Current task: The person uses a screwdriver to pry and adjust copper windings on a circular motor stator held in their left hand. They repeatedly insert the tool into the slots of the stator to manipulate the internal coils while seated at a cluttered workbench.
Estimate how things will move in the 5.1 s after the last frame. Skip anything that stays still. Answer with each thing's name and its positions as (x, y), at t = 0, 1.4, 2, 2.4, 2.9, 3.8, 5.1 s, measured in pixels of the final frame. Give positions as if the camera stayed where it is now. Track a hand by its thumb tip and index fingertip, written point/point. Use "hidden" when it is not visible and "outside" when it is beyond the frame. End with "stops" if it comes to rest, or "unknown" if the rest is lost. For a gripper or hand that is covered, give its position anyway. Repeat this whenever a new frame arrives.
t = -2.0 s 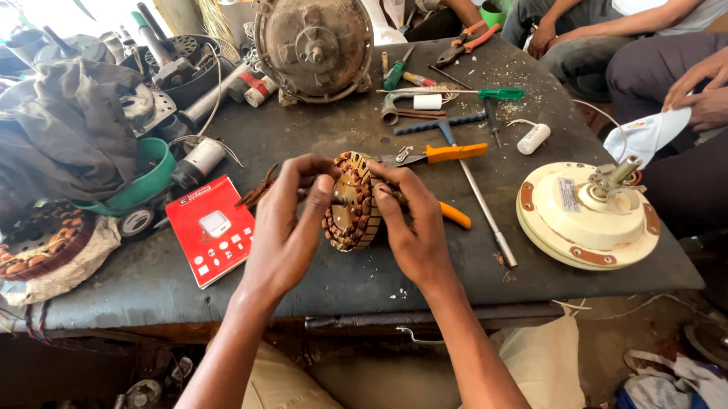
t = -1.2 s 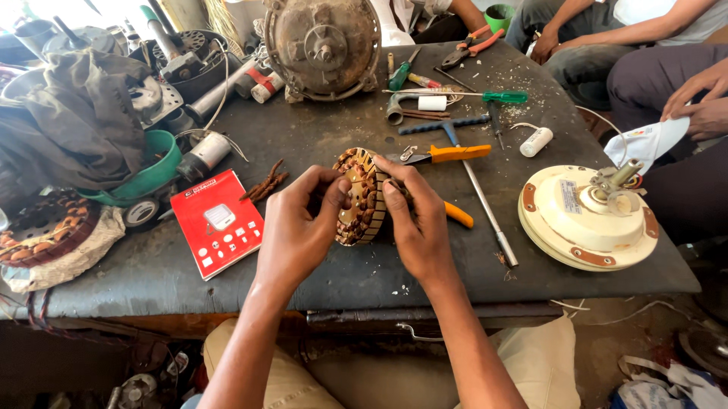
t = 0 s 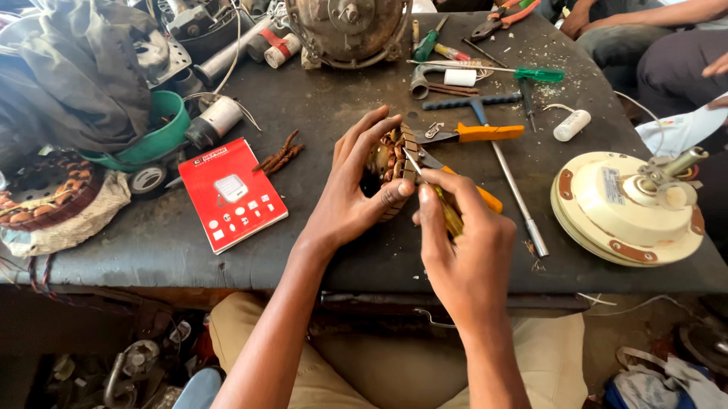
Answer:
yellow-handled screwdriver: (439, 199) (405, 177) (422, 195) (426, 198) (360, 198) (456, 200) (406, 181)
left hand: (415, 191)/(395, 118) (401, 172)/(396, 114) (403, 175)/(399, 119) (404, 176)/(398, 120) (402, 179)/(398, 121) (367, 162)/(370, 161) (408, 196)/(402, 135)
right hand: (425, 189)/(425, 174) (397, 179)/(405, 168) (409, 188)/(412, 171) (414, 186)/(419, 175) (350, 204)/(351, 180) (444, 189)/(446, 179) (403, 176)/(410, 172)

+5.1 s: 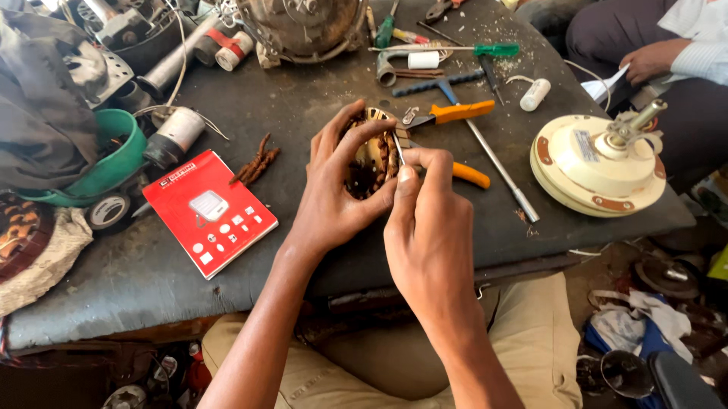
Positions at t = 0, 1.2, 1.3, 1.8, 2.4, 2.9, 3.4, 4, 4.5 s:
yellow-handled screwdriver: (405, 168) (423, 176) (427, 178) (416, 176) (415, 177) (441, 180) (433, 195) (425, 196) (422, 194)
right hand: (403, 163)/(407, 159) (410, 179)/(412, 147) (416, 176)/(414, 148) (406, 178)/(410, 157) (401, 176)/(406, 155) (428, 176)/(436, 156) (417, 189)/(419, 174) (413, 182)/(414, 171) (404, 185)/(411, 168)

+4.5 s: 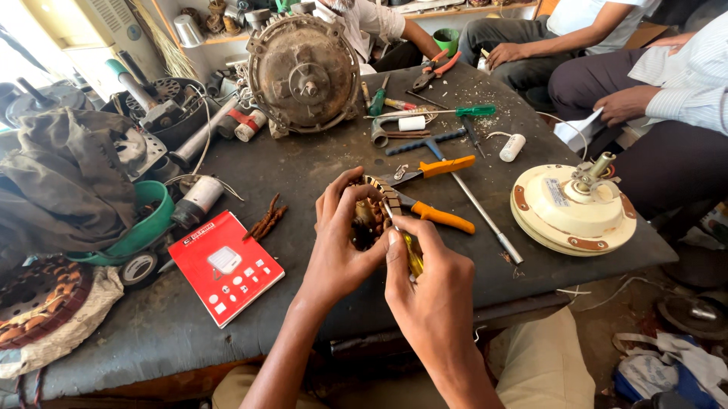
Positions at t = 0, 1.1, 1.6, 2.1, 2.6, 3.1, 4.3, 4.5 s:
yellow-handled screwdriver: (407, 242) (416, 244) (414, 243) (389, 251) (432, 241) (426, 242) (413, 234) (433, 227)
left hand: (395, 235)/(374, 190) (398, 233)/(377, 192) (397, 234)/(378, 192) (387, 240)/(376, 192) (379, 209)/(376, 205) (369, 208)/(366, 206) (392, 227)/(364, 186) (401, 243)/(366, 177)
right hand: (391, 235)/(397, 220) (402, 233)/(402, 220) (396, 233)/(398, 219) (373, 250)/(373, 229) (415, 232)/(417, 217) (407, 234)/(408, 222) (408, 239)/(416, 215) (429, 233)/(432, 214)

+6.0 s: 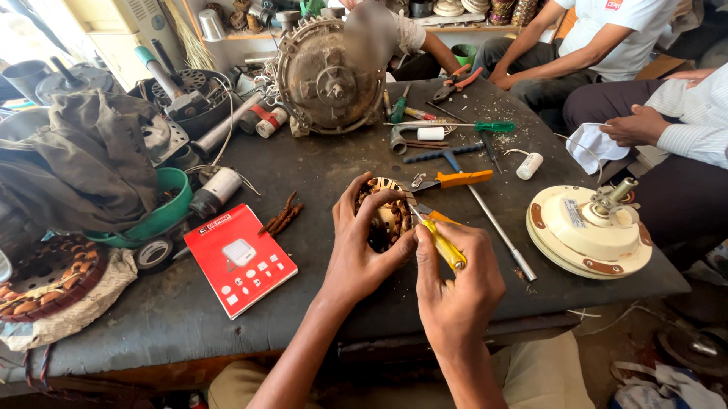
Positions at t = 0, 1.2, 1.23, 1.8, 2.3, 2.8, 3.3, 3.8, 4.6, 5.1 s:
yellow-handled screwdriver: (437, 237) (418, 249) (419, 249) (441, 243) (439, 244) (437, 245) (434, 245) (435, 245) stops
right hand: (420, 232)/(441, 225) (408, 251)/(420, 241) (411, 251)/(422, 241) (428, 242)/(443, 232) (424, 242)/(439, 233) (421, 242)/(437, 232) (419, 244)/(433, 237) (422, 242)/(433, 236) (431, 243)/(444, 231) (427, 241)/(438, 232)

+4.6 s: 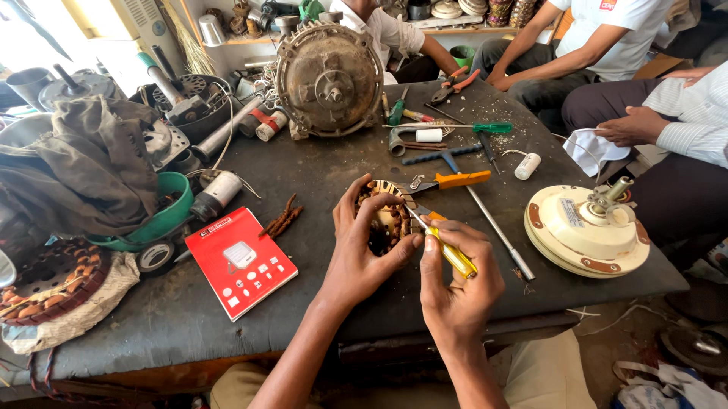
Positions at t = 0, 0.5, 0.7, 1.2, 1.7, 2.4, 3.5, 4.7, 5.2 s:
yellow-handled screwdriver: (442, 242) (438, 242) (437, 240) (445, 231) (460, 229) (428, 227) stops
left hand: (418, 242)/(396, 198) (418, 241)/(396, 200) (417, 240)/(391, 194) (419, 242)/(391, 197) (414, 242)/(385, 198) (398, 220)/(395, 203) (381, 210)/(381, 193) (378, 206)/(372, 218) (387, 218)/(393, 207)
right hand: (429, 243)/(441, 230) (425, 241)/(436, 232) (425, 243)/(435, 231) (443, 238)/(449, 226) (462, 234)/(468, 223) (417, 241)/(412, 216) (415, 247)/(411, 221) (412, 244)/(411, 223) (411, 242)/(411, 221)

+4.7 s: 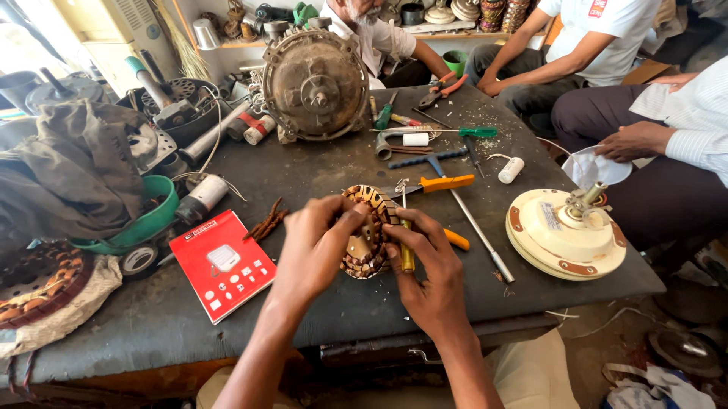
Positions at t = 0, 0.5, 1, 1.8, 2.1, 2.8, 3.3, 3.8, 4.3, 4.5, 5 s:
copper-wound motor stator: (366, 232) (362, 231) (364, 224) (367, 236) (379, 239) (391, 237) (378, 219) (379, 225) stops
yellow-handled screwdriver: (405, 231) (406, 233) (400, 237) (407, 234) (415, 237) (428, 234) (461, 223) (454, 225) (455, 240) stops
left hand: (357, 209)/(353, 220) (365, 220)/(370, 210) (386, 207)/(368, 194) (362, 195)/(346, 188) (403, 200)/(383, 192) (394, 212)/(377, 193) (406, 247)/(371, 178) (412, 255)/(386, 204) (413, 255)/(387, 213) (415, 256)/(388, 213) (417, 260)/(391, 215)
right hand: (391, 247)/(389, 226) (390, 244)/(390, 224) (388, 246)/(391, 222) (393, 248)/(389, 228) (402, 246)/(402, 225) (409, 250)/(432, 223) (453, 224)/(450, 207) (450, 228)/(454, 216) (444, 243)/(453, 232) (438, 246)/(447, 236) (438, 242)/(449, 236)

